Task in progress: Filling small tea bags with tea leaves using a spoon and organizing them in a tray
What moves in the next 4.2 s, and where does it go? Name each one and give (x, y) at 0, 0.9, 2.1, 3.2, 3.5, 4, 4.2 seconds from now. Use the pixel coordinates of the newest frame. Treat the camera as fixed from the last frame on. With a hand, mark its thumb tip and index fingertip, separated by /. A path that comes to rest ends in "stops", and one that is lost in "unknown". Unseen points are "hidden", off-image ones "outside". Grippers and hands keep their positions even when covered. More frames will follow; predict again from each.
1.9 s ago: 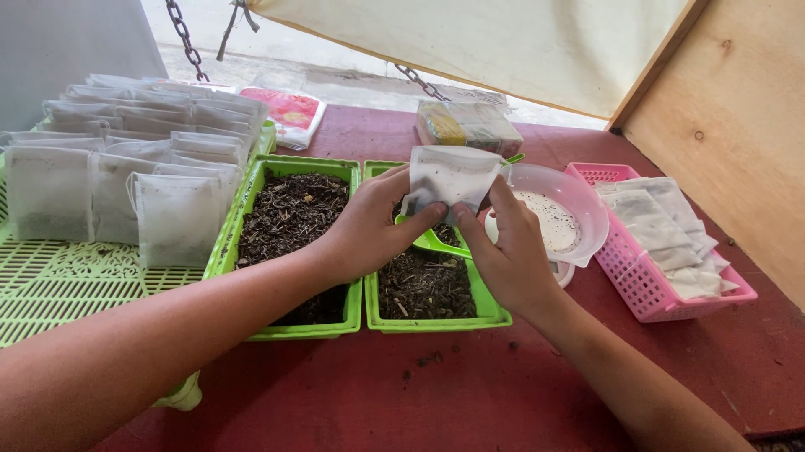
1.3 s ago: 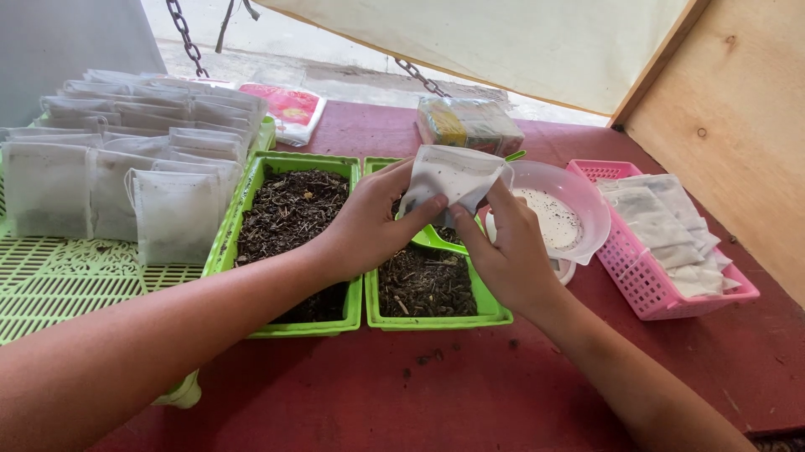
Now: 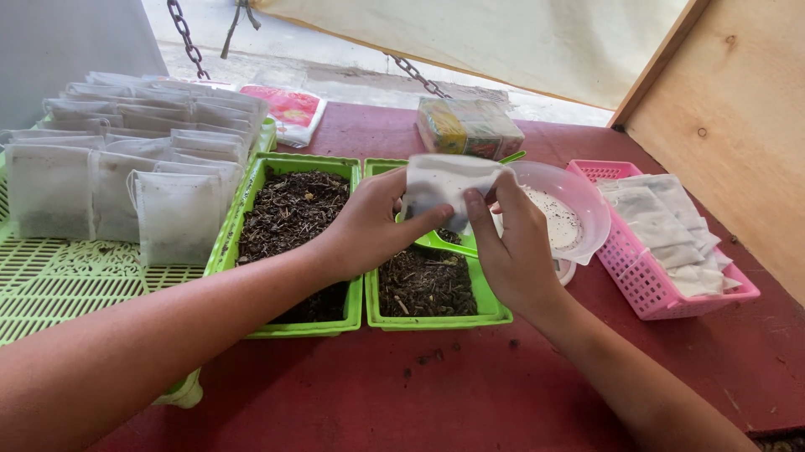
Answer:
filled white tea bag: (450, 188) (466, 211) (453, 172) (450, 185) (457, 176) (443, 165) (444, 173)
left hand: (450, 198)/(446, 193) (436, 199)/(440, 197) (443, 187)/(444, 207) (455, 205)/(457, 213) (445, 207)/(450, 214) stops
right hand: (469, 195)/(477, 202) (471, 211)/(478, 223) (469, 202)/(451, 202) (466, 209)/(452, 217) stops

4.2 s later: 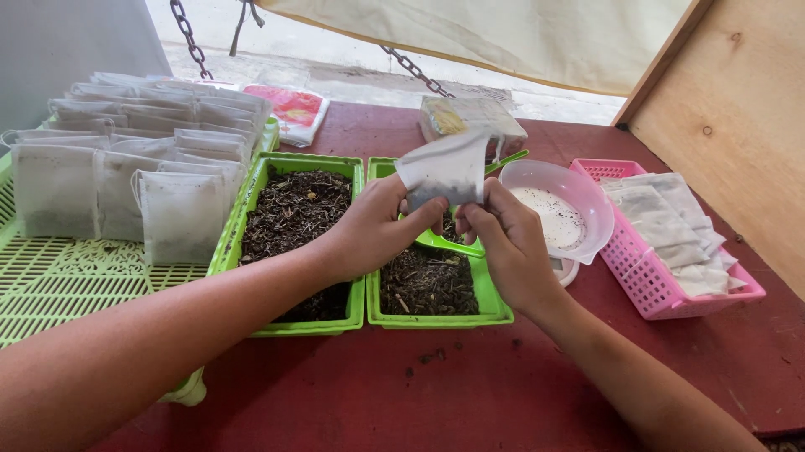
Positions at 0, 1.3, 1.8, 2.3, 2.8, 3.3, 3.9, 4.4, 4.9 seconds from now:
filled white tea bag: (445, 172) (448, 193) (448, 199) (441, 180) (447, 172) (449, 173) (459, 170) (455, 172) (456, 181)
left hand: (446, 192)/(447, 212) (457, 204)/(462, 211) (439, 191)/(455, 225) (436, 180)/(442, 232) (453, 213)/(451, 227) (450, 208)/(443, 231) (449, 204)/(444, 232) (446, 197)/(443, 220) (445, 199)/(442, 214)
right hand: (470, 203)/(458, 217) (470, 214)/(455, 190) (466, 219)/(452, 197) (469, 219)/(463, 212) (469, 213)/(456, 210) (473, 218)/(459, 205) (478, 205)/(462, 208) (469, 211)/(451, 219) (475, 210)/(459, 217)

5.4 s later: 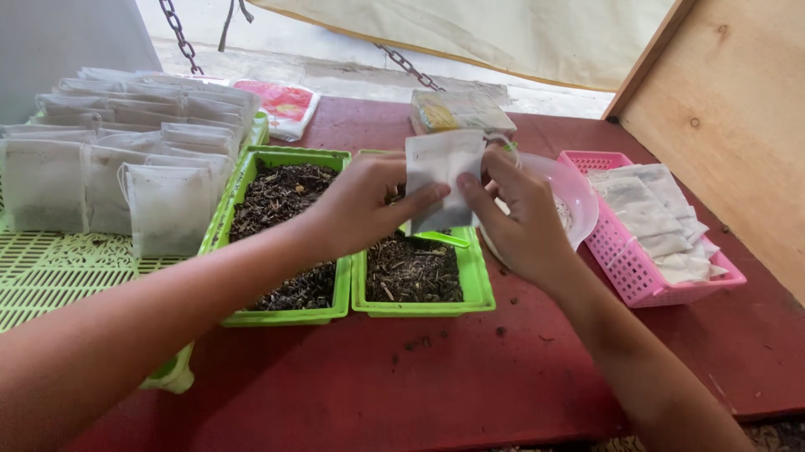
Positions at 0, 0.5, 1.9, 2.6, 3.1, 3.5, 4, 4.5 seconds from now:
filled white tea bag: (444, 178) (513, 176) (536, 195) stops
left hand: (438, 191)/(434, 205) (505, 163)/(504, 160) (485, 149)/(461, 163) (503, 163)/(495, 151) (506, 170)/(503, 157) (511, 169)/(507, 160) (517, 177)/(509, 174) (518, 190)/(508, 191)
right hand: (466, 183)/(471, 194) (539, 167)/(527, 155) (603, 171)/(601, 173) (605, 178)/(594, 188) (613, 183)/(593, 191) (609, 181)/(592, 183) (573, 176)/(584, 175) (550, 199)/(559, 198)

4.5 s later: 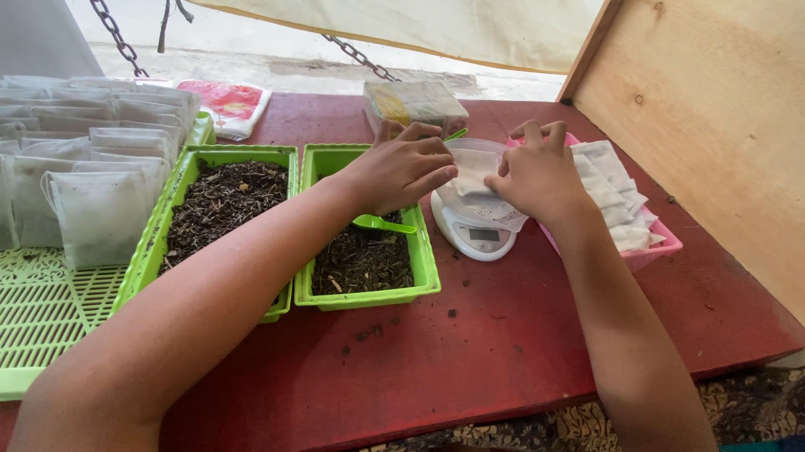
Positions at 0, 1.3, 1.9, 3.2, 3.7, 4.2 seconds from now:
filled white tea bag: (474, 176) (245, 208) outside (16, 207) stops
left hand: (454, 171)/(449, 174) (236, 208)/(234, 174) outside (7, 130)/outside (488, 159)/(480, 155) (568, 155)/(554, 130)
right hand: (495, 179)/(504, 178) (284, 185)/(272, 197) (22, 251)/outside (431, 120)/(453, 114) (603, 174)/(562, 152) (575, 148)/(578, 151)

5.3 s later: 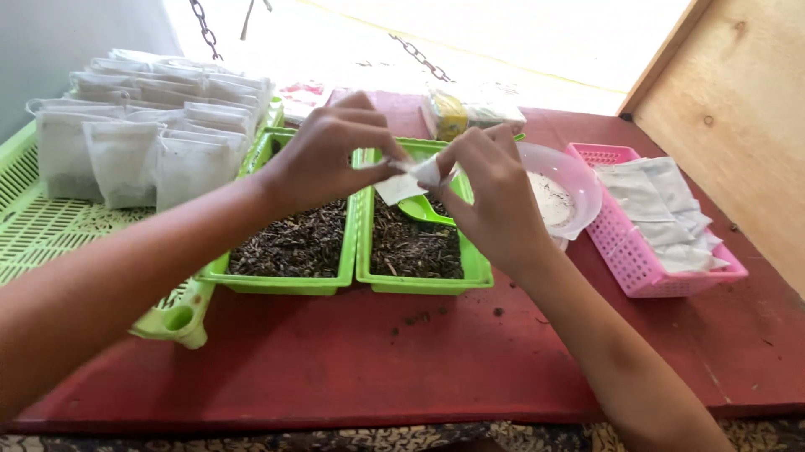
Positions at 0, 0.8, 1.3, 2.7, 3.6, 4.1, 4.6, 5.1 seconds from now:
empty white drawstring tea bag: (409, 180) (408, 166) (410, 189) (396, 163) (400, 191) (404, 181) (408, 187) (397, 186)
left hand: (400, 165)/(400, 167) (391, 152)/(398, 157) (428, 251)/(439, 143) (395, 143)/(403, 119) (418, 244)/(433, 156) (393, 201)/(427, 148) (385, 200)/(434, 144) (391, 208)/(422, 161)
right hand: (420, 183)/(438, 170) (448, 178)/(428, 180) (425, 189)/(419, 180) (422, 188)/(412, 188) (427, 191)/(425, 180) (447, 186)/(411, 187) (455, 182)/(419, 185) (428, 193)/(404, 180)

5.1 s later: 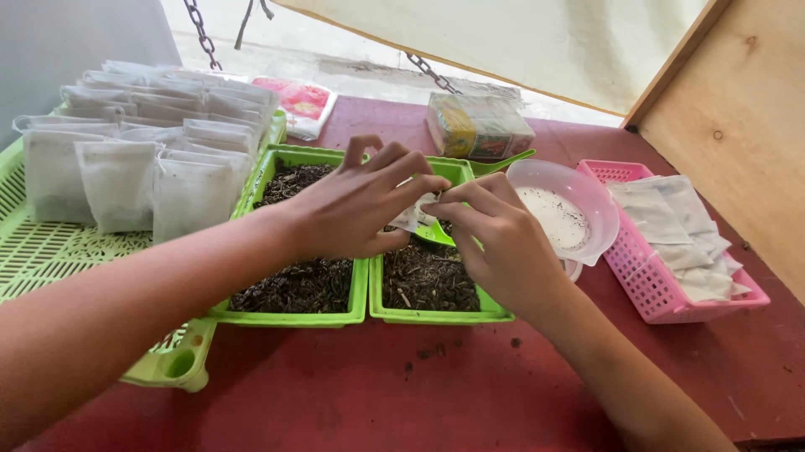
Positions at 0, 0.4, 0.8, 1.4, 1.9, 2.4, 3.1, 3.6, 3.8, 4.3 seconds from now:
empty white drawstring tea bag: (414, 212) (403, 187) (391, 158) (399, 160) (407, 180) (404, 198) (406, 200) (417, 210) (418, 211) (415, 222)
left hand: (406, 234)/(441, 187) (399, 186)/(435, 186) (400, 183)/(459, 177) (382, 146)/(405, 163) (411, 158)/(418, 182) (388, 156)/(400, 165) (370, 163)/(421, 160) (428, 205)/(438, 176) (400, 209)/(436, 172) (416, 240)/(436, 184)
right hand: (447, 220)/(422, 207) (457, 225)/(417, 205) (439, 228)/(437, 216) (444, 231)/(416, 199) (435, 240)/(416, 194) (435, 236)/(413, 218) (434, 236)/(415, 222) (451, 224)/(412, 223) (453, 220)/(429, 206) (433, 226)/(433, 216)

